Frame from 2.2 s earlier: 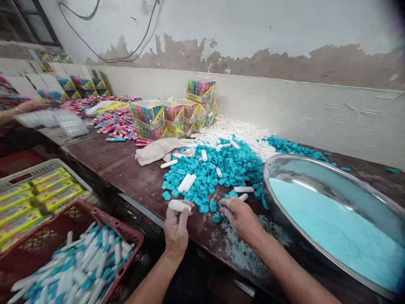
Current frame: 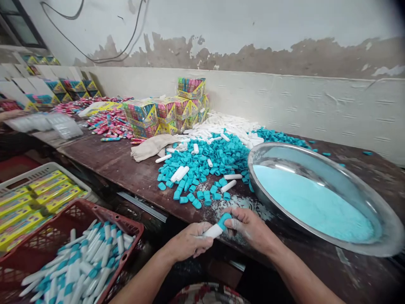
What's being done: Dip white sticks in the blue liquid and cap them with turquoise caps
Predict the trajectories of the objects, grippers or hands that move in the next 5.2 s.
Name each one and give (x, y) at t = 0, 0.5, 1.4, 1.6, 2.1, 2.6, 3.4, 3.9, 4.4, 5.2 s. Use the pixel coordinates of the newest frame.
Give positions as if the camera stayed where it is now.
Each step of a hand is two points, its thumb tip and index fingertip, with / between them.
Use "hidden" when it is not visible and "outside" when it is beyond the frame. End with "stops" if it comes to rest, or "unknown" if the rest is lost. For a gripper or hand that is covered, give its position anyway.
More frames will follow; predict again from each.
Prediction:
white plastic stick: (213, 231) (228, 252) hidden hidden hidden hidden hidden hidden hidden hidden
white plastic stick: (177, 174) (177, 174) (177, 174) (177, 174) (184, 171) (230, 233) (283, 198) (284, 197) (278, 196) (291, 194)
turquoise cap: (225, 221) (244, 251) hidden hidden hidden hidden hidden hidden hidden hidden
left hand: (217, 241)/(211, 241) (237, 268)/(225, 263) (125, 240)/(122, 226) (168, 194)/(167, 185) (181, 175)/(181, 175) (243, 243)/(239, 248) (215, 213)/(217, 203) (214, 213)/(216, 203) (214, 213)/(216, 204) (231, 211)/(235, 201)
right hand: (224, 221)/(223, 223) (243, 256)/(248, 266) (231, 238)/(225, 223) (231, 237)/(225, 224) (234, 239)/(226, 228) (250, 246)/(233, 226) (290, 200)/(286, 204) (296, 203)/(287, 202) (286, 203)/(281, 203) (295, 200)/(293, 200)

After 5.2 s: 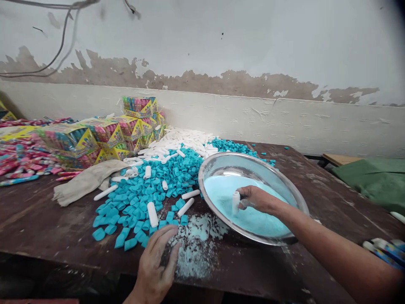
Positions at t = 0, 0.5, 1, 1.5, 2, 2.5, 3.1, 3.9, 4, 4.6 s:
white plastic stick: (236, 201) (250, 200) (234, 188) (165, 259) (137, 255) (132, 259) (121, 262) stops
left hand: (178, 243)/(181, 230) (249, 203)/(247, 201) (235, 194)/(237, 189) (165, 253)/(168, 243) (141, 252)/(145, 243) (138, 256)/(143, 248) (127, 257)/(132, 247) (129, 256)/(134, 250) stops
right hand: (240, 206)/(238, 206) (254, 210)/(252, 210) (253, 209)/(245, 206) (245, 239)/(238, 234) (177, 223)/(176, 223) (181, 231)/(174, 231) (169, 229)/(165, 222) (177, 203)/(175, 200) (181, 207)/(176, 206) (178, 206)/(174, 204)

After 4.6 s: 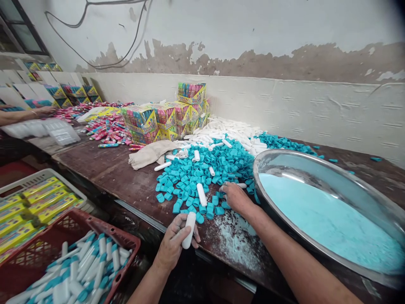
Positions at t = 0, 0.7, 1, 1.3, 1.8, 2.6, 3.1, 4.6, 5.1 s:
white plastic stick: (189, 230) (189, 230) (200, 233) (212, 244) (230, 260) (233, 245) (189, 224) (144, 267) hidden
turquoise cap: hidden (217, 200) (222, 218) (230, 236) (245, 258) (247, 245) hidden (159, 255) hidden
left hand: (192, 225)/(193, 221) (193, 226)/(194, 221) (203, 235)/(205, 229) (213, 249)/(216, 244) (240, 277)/(233, 273) (230, 248)/(230, 250) (201, 224)/(198, 228) (152, 278)/(147, 279) (155, 177)/(158, 173)
right hand: (225, 195)/(220, 192) (224, 202)/(219, 201) (227, 220)/(223, 220) (233, 238)/(234, 245) (249, 260)/(254, 267) (251, 247)/(255, 254) (222, 213)/(221, 211) (225, 270)/(219, 256) unknown

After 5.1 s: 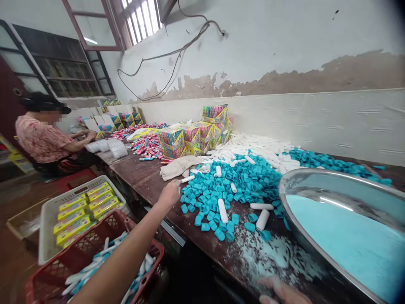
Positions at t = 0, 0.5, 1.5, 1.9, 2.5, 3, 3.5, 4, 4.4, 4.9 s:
white plastic stick: (187, 179) (210, 194) (291, 223) (336, 239) (335, 241) (333, 238) (382, 258) (385, 268) (387, 275) (388, 262)
left hand: (181, 189)/(183, 185) (211, 201)/(212, 202) (250, 252)/(253, 236) (247, 250)/(250, 236) (248, 251)/(251, 236) (249, 250)/(252, 237) (369, 259)/(359, 247) (380, 254)/(384, 260) (355, 242)/(355, 241) (388, 278)/(386, 266)

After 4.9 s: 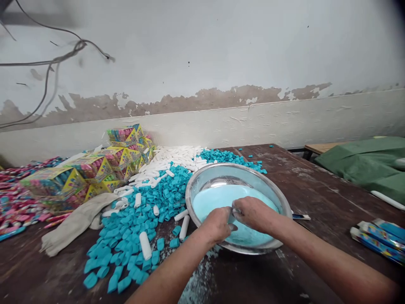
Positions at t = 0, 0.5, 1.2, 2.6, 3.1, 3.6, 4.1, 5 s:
white plastic stick: (231, 217) (220, 223) (101, 292) outside (100, 287) (118, 286) (132, 286) outside
turquoise cap: hidden hidden hidden hidden (144, 257) (144, 274) (151, 277) (156, 300)
left hand: (235, 226)/(235, 218) (226, 223)/(231, 223) (112, 288)/(117, 287) (89, 302)/(98, 294) (109, 283)/(116, 278) (127, 286)/(135, 283) (139, 291)/(144, 291) outside
right hand: (237, 212)/(238, 216) (246, 240)/(241, 235) (168, 270)/(162, 270) (143, 263)/(142, 261) (143, 256)/(145, 256) (142, 272)/(143, 271) (151, 276)/(153, 275) (156, 303)/outside

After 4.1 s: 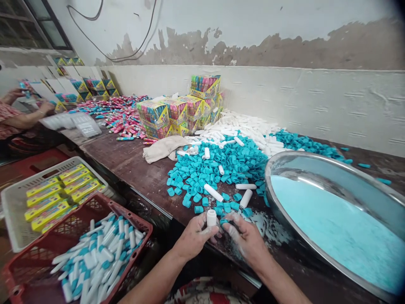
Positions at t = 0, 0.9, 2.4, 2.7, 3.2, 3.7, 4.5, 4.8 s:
white plastic stick: (211, 220) (222, 248) (210, 248) (129, 238) hidden hidden hidden hidden
white plastic stick: (213, 193) (213, 193) (213, 193) (213, 193) (213, 197) (291, 235) (304, 216) (308, 217)
turquoise cap: (224, 223) (234, 246) (218, 245) (140, 231) hidden hidden hidden hidden
left hand: (219, 228)/(220, 230) (236, 262)/(223, 261) (220, 264)/(212, 263) (137, 246)/(133, 245) (199, 210)/(204, 198) (252, 238)/(256, 231) (227, 226)/(231, 217) (226, 226)/(230, 217)
right hand: (226, 223)/(224, 222) (234, 249)/(240, 254) (219, 250)/(224, 256) (220, 212)/(218, 212) (221, 200)/(217, 201) (299, 238)/(290, 235) (312, 225)/(302, 222) (327, 231)/(318, 236)

